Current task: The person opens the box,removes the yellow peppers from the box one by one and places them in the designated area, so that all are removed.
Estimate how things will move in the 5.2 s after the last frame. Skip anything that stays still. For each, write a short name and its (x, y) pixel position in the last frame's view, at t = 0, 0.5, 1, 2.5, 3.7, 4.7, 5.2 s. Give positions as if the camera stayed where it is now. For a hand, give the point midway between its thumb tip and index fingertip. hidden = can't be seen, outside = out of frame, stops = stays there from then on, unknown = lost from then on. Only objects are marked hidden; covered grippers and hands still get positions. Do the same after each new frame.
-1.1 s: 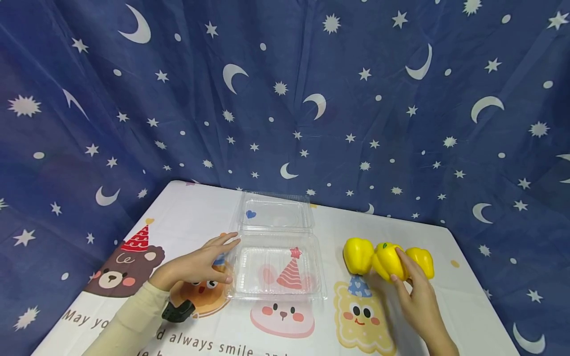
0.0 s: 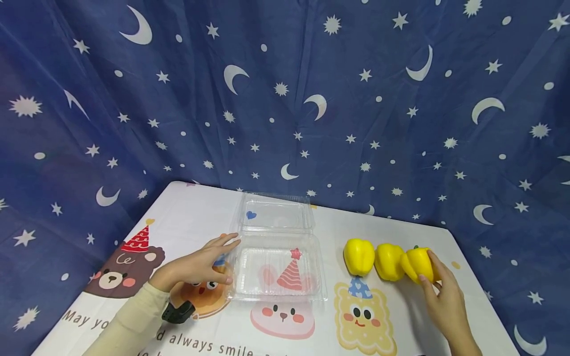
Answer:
yellow bell pepper: (418, 265) (431, 265) (441, 266) (451, 272) stops
right hand: (423, 261) (439, 262) (452, 262) (460, 267) (452, 268) (454, 269) (457, 269)

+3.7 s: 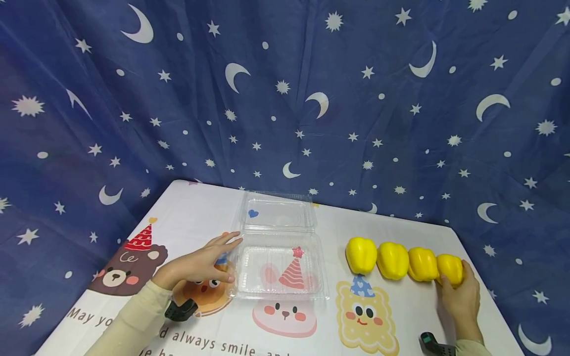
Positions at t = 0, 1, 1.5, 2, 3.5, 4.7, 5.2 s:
right hand: (455, 267) (457, 268) (460, 268) (463, 264) (411, 244) (370, 244) (354, 246)

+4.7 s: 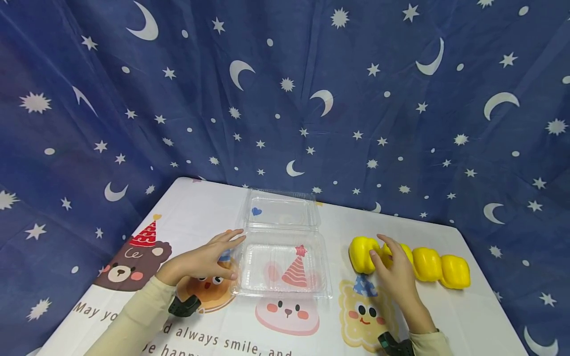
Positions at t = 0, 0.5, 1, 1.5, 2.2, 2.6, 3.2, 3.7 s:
left hand: (240, 256) (240, 255) (239, 253) (239, 244) (237, 237) (233, 229) (232, 225) unknown
right hand: (374, 243) (357, 245) (348, 244) (340, 241) (334, 238) stops

